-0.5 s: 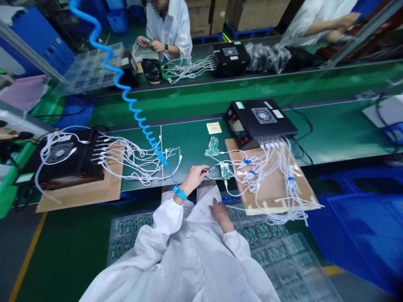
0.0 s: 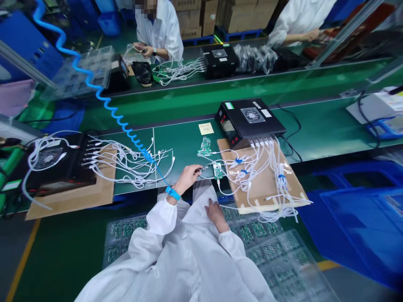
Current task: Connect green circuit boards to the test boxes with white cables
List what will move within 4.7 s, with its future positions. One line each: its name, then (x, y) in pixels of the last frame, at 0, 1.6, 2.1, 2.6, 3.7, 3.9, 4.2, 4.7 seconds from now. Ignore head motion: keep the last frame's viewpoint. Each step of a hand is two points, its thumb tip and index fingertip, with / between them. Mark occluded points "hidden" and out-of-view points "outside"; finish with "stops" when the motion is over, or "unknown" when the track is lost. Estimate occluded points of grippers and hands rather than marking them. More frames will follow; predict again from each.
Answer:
green circuit board: (206, 144) (206, 144) (214, 141) hidden (192, 152) stops
left hand: (201, 173)/(205, 168) (202, 166)/(201, 167) (208, 143)/(203, 140) unknown
right hand: (208, 207)/(211, 200) (203, 206)/(212, 196) (204, 202)/(214, 194) (207, 203)/(218, 195) (204, 203)/(215, 194) stops

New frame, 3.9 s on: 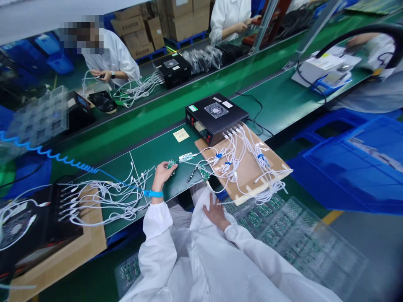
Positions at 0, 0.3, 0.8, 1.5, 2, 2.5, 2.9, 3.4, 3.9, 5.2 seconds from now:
green circuit board: (171, 165) (171, 166) (172, 165) (173, 167) (174, 169) (246, 201) (245, 201) (247, 190) (240, 166) (248, 166)
green circuit board: hidden hidden hidden hidden hidden (211, 201) (217, 204) (215, 198) (213, 173) (221, 173)
white test cable: hidden hidden hidden hidden hidden (240, 178) (239, 182) (239, 184) (249, 182) (249, 189)
left hand: (177, 165)/(172, 164) (177, 165)/(172, 164) (177, 165)/(172, 164) (179, 168)/(172, 166) (174, 166)/(171, 170) (223, 203)/(221, 205) (232, 202)/(227, 202) (229, 194)/(226, 197) (229, 170)/(222, 170) (240, 172)/(226, 172)
right hand: (205, 206)/(212, 194) (205, 206)/(213, 193) (205, 205)/(212, 194) (206, 203)/(211, 195) (205, 214)/(208, 213) (242, 188)/(241, 185) (236, 199)/(238, 185) (247, 199)/(239, 189) (252, 188)/(247, 184) (245, 189)/(242, 190)

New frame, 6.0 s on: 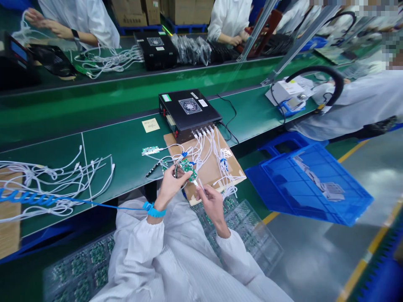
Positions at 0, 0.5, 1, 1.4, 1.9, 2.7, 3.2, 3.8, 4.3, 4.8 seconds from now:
green circuit board: (188, 169) (190, 169) (191, 170) (192, 170) (195, 177) (200, 183) (200, 183) (199, 182) (199, 183) (200, 176)
green circuit board: (176, 171) (177, 172) (178, 172) (180, 173) (186, 179) (191, 175) (191, 175) (191, 175) (190, 175) (183, 169)
white test cable: (200, 188) (197, 188) (198, 186) (199, 186) (201, 196) (200, 199) (199, 198) (198, 198) (198, 198) (201, 194)
left hand: (194, 172)/(186, 172) (193, 170)/(185, 169) (193, 169)/(186, 169) (197, 171)/(190, 172) (191, 165)/(195, 171) (204, 173)/(198, 178) (206, 174)/(198, 177) (206, 175)/(199, 177) (207, 175)/(199, 178) (195, 165)/(193, 168)
right hand: (198, 188)/(195, 194) (196, 187)/(193, 187) (198, 184)/(198, 183) (199, 183)/(200, 182) (208, 179)/(207, 178) (207, 178)/(205, 176) (208, 178)/(205, 178) (206, 178)/(204, 178) (205, 178)/(202, 178) (204, 173)/(199, 170)

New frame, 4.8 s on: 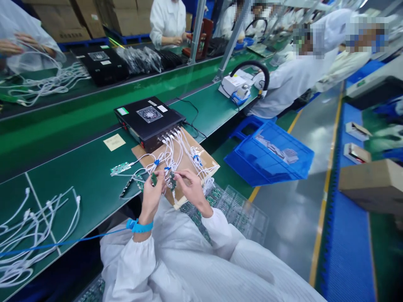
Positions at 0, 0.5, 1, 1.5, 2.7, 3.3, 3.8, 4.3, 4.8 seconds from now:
green circuit board: (154, 179) (163, 186) (179, 170) (183, 159) stops
white test cable: hidden (190, 185) (195, 172) (199, 166) (199, 166) (198, 166) (198, 166) stops
white test cable: hidden hidden (218, 178) (218, 178) (218, 178) (218, 178) (218, 178) (215, 169) (209, 160)
left hand: (164, 172)/(165, 174) (157, 171)/(166, 176) (187, 171)/(180, 163) (188, 162)/(182, 155) (187, 163)/(186, 155) (186, 159)/(185, 155) (188, 160)/(185, 154) (187, 158)/(182, 154) (186, 155)/(185, 151)
right hand: (175, 176)/(171, 175) (199, 183)/(191, 182) (195, 172)/(191, 172) (195, 166)/(193, 165) (195, 165)/(193, 165) (194, 165)/(192, 165) (192, 165)/(191, 167) (213, 170)/(216, 167) (212, 155)/(205, 156)

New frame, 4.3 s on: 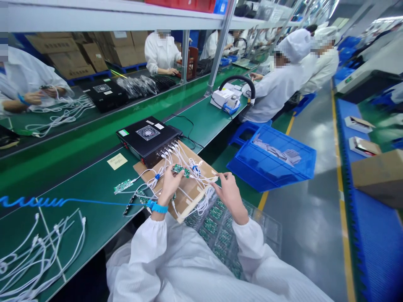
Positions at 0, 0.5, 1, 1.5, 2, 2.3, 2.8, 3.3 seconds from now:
green circuit board: (181, 170) (183, 170) (187, 166) (188, 169) (189, 170) (190, 171) (189, 169) (183, 169)
white test cable: (213, 178) (206, 170) (195, 167) (194, 169) (195, 169) (195, 170) (194, 174) (189, 171)
left hand: (185, 170)/(181, 166) (184, 167)/(183, 163) (185, 166)/(187, 161) (187, 167)/(189, 164) (188, 168)/(189, 165) (190, 168)/(189, 166) (189, 166)/(187, 164) (183, 165)/(181, 164)
right hand: (212, 180)/(214, 176) (208, 165)/(203, 166) (193, 165)/(191, 164) (192, 166)/(189, 165) (190, 166)/(188, 167) (191, 166)/(188, 167) (189, 165)/(187, 164) (184, 165)/(181, 165)

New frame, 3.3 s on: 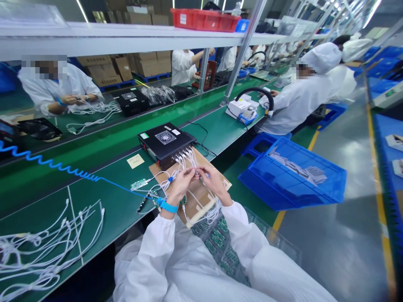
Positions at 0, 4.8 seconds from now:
left hand: (197, 170)/(195, 169) (128, 208)/(126, 217)
right hand: (198, 170)/(194, 170) outside

